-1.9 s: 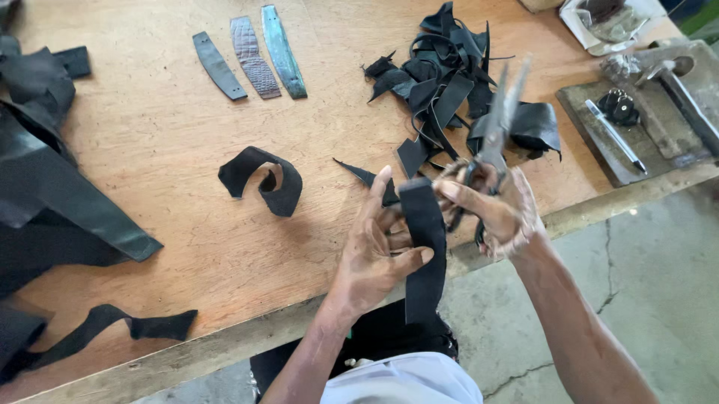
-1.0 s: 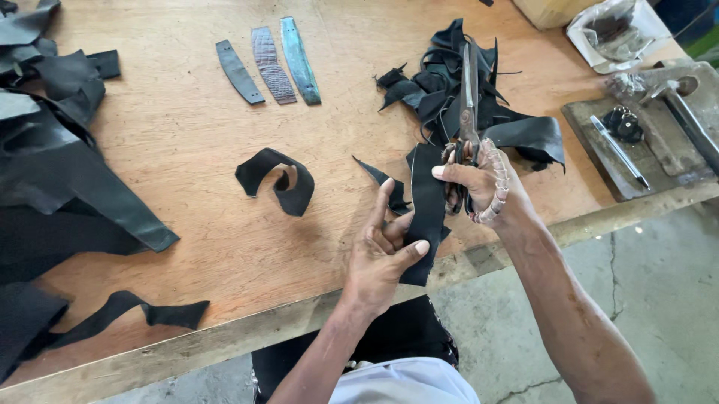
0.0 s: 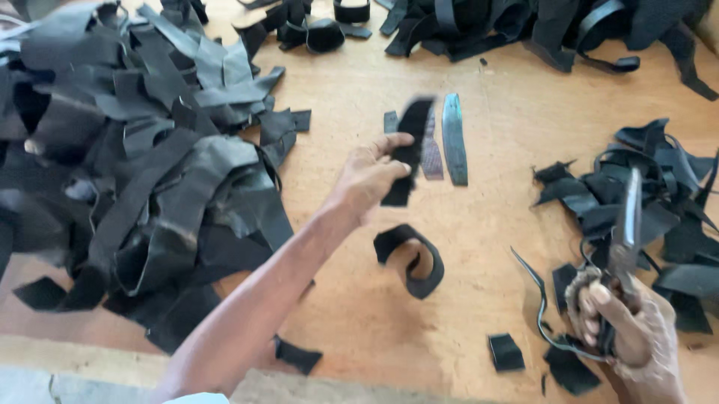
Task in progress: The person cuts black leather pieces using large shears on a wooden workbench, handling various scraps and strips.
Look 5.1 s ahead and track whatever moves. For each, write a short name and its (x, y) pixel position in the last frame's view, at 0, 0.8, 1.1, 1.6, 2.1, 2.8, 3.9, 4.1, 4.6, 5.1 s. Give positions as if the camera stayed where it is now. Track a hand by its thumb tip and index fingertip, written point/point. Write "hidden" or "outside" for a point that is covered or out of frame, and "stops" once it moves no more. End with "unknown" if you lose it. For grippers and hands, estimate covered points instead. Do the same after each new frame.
large metal shears: (620, 267) (606, 250) (643, 265) (663, 249) (645, 220) outside (569, 366) (571, 359) (628, 356) (569, 259)
curled black leather strip: (413, 252) (421, 255) (453, 228) (533, 311) (531, 314) (456, 267) (501, 296) (498, 295) (502, 296) (523, 370)
left hand: (404, 172)/(410, 144) (408, 252)/(427, 230) (455, 238)/(444, 249) (501, 371)/(518, 329) (495, 385)/(487, 314) (479, 287)/(472, 255) (528, 317)/(506, 270) (527, 317)/(506, 269) (533, 320)/(533, 293) outside/(528, 377)
right hand: (593, 285)/(590, 294) (576, 280)/(578, 281) (556, 291)/(577, 286) (582, 263)/(611, 263) (576, 246)/(604, 231) outside (538, 379)/(546, 377) (540, 365)/(547, 379) (580, 368)/(587, 368) (532, 309)/(568, 292)

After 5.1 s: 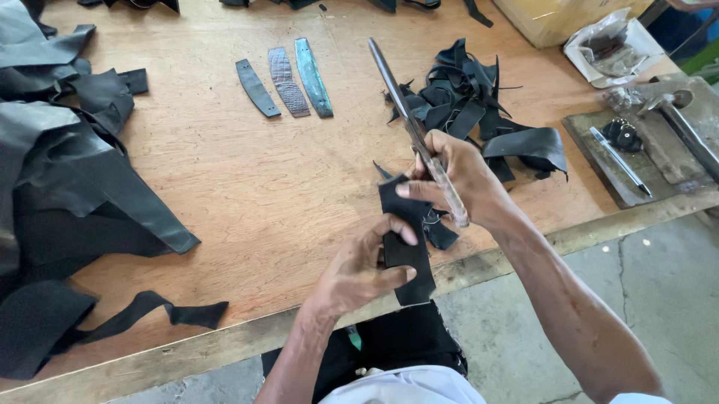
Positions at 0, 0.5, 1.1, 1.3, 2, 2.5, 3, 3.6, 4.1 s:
large metal shears: (421, 144) (427, 125) (455, 138) (458, 255) (454, 301) (450, 302) (446, 293) (452, 308) (454, 312)
curled black leather strip: (406, 239) (398, 215) (362, 200) (352, 182) (392, 199) (384, 200) (387, 202) (394, 213) (397, 217)
left hand: (412, 276)/(410, 242) (400, 263)/(371, 236) (377, 244)/(348, 172) (372, 228)/(333, 154) (413, 250)/(373, 174) (402, 231)/(365, 171) (409, 243)/(368, 179) (409, 246)/(379, 186) (408, 249)/(381, 187)
right hand: (403, 193)/(425, 171) (403, 168)/(414, 156) (429, 175)/(447, 174) (444, 287)/(449, 285) (444, 321)/(454, 327) (439, 322)/(442, 310) (433, 314)/(448, 312) (445, 328)/(451, 333) (449, 331)/(449, 334)

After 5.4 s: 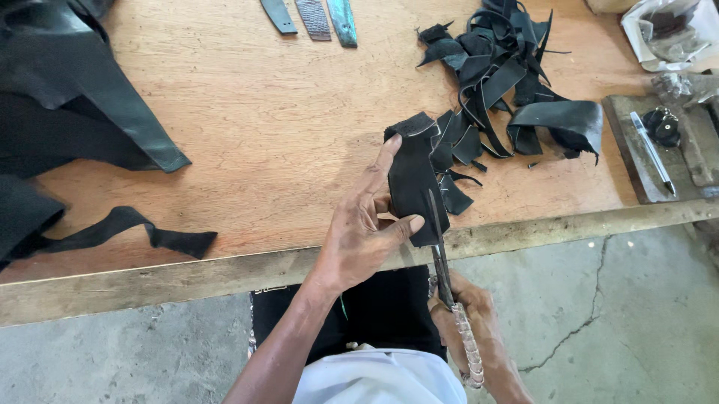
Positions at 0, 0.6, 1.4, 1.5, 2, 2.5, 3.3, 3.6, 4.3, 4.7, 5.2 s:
large metal shears: (444, 281) (436, 280) (446, 265) (447, 265) (443, 267) (442, 257) (443, 252) (456, 240) (456, 223) (450, 188) (457, 228)
curled black leather strip: (415, 180) (407, 177) (424, 170) (424, 167) (418, 169) (420, 182) (420, 178) (438, 194) (441, 194) (439, 167) (385, 164)
left hand: (424, 227)/(394, 137) (415, 208)/(385, 133) (431, 215)/(404, 116) (433, 216)/(404, 114) (430, 216)/(399, 116) (426, 207)/(406, 118) (432, 212)/(407, 120) (445, 225)/(426, 127) (451, 227)/(435, 122) (446, 200)/(441, 97) (389, 170)/(415, 149)
right hand: (438, 304)/(438, 307) (428, 303)/(430, 310) (426, 282)/(431, 284) (428, 282)/(428, 265) (431, 287)/(432, 295) (420, 277)/(419, 266) (422, 273)/(424, 276) (433, 270)/(433, 247) (436, 250)/(435, 229) (435, 207)/(427, 206) (448, 261)/(462, 258)

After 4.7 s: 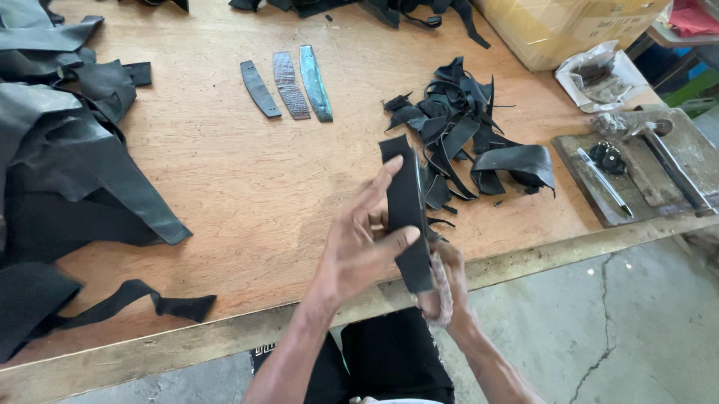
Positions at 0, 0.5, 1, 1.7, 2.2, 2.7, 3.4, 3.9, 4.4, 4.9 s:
large metal shears: (427, 230) (436, 264) (425, 283) (427, 282) (438, 268) (470, 229) (493, 177) (455, 145) (433, 146) (450, 192)
curled black leather strip: (406, 213) (362, 216) (360, 237) (362, 239) (378, 223) (362, 242) (399, 237) (394, 236) (391, 239) (317, 169)
left hand: (416, 240)/(397, 159) (365, 220)/(385, 200) (387, 220)/(392, 221) (393, 221)/(399, 219) (392, 206)/(396, 199) (362, 208)/(354, 195) (355, 259)/(339, 241) (373, 294)/(366, 268) (373, 298)/(396, 225) (303, 204)/(320, 184)
right hand: (417, 249)/(410, 248) (432, 295)/(444, 291) (411, 303)/(424, 315) (420, 300)/(434, 316) (414, 301)/(428, 305) (429, 266)/(442, 255) (444, 208)/(460, 200) (416, 184)/(429, 177) (392, 185)/(404, 179) (414, 216)/(426, 230)

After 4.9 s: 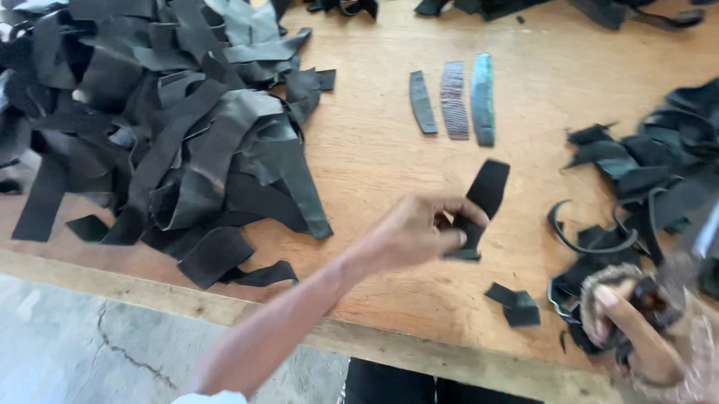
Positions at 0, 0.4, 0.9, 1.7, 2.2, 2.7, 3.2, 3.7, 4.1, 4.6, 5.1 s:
large metal shears: (674, 275) (651, 299) (690, 283) outside (710, 330) outside outside outside outside outside outside
wide black leather piece with tail: (297, 185) (297, 185) (331, 171) (569, 286) (530, 262) (553, 323) (542, 320) (547, 307) (561, 305) (546, 285) (542, 265)
left hand: (454, 241)/(478, 223) (359, 65)/(353, 35) (336, 162)/(336, 166) (528, 245)/(546, 226) (527, 284)/(531, 242) (540, 344)/(560, 300) (502, 281)/(514, 210) (511, 285)/(544, 239) (520, 341)/(555, 261) (554, 326)/(540, 237) (554, 308)/(545, 222)
right hand: (597, 288)/(613, 313) (630, 294)/(633, 310) (613, 288)/(625, 312) (611, 299)/(645, 292) (638, 355)/(632, 350) outside (607, 367)/(640, 366) (616, 335)/(649, 335) (625, 326)/(654, 327) (626, 332)/(629, 336) outside

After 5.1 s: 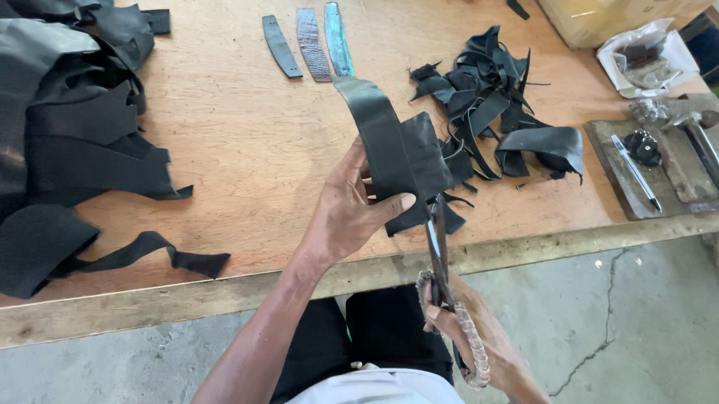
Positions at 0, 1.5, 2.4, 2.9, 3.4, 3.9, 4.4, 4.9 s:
large metal shears: (442, 281) (448, 271) (451, 272) (453, 261) (452, 261) (445, 259) (449, 244) (450, 255)
wide black leather piece with tail: (398, 157) (408, 159) (413, 157) (425, 173) (421, 171) (410, 172) (419, 178) (417, 178)
left hand: (411, 201)/(395, 132) (424, 199)/(405, 126) (425, 202)/(404, 123) (438, 222)/(427, 150) (435, 219)/(423, 148) (422, 196)/(409, 135) (423, 191)/(419, 144) (420, 196)/(412, 132)
right hand: (427, 307)/(433, 305) (432, 294)/(442, 293) (438, 292)/(444, 300) (435, 281)/(436, 270) (444, 283)/(442, 284) (433, 283)/(442, 289) (429, 272)/(436, 276) (433, 277)/(435, 279)

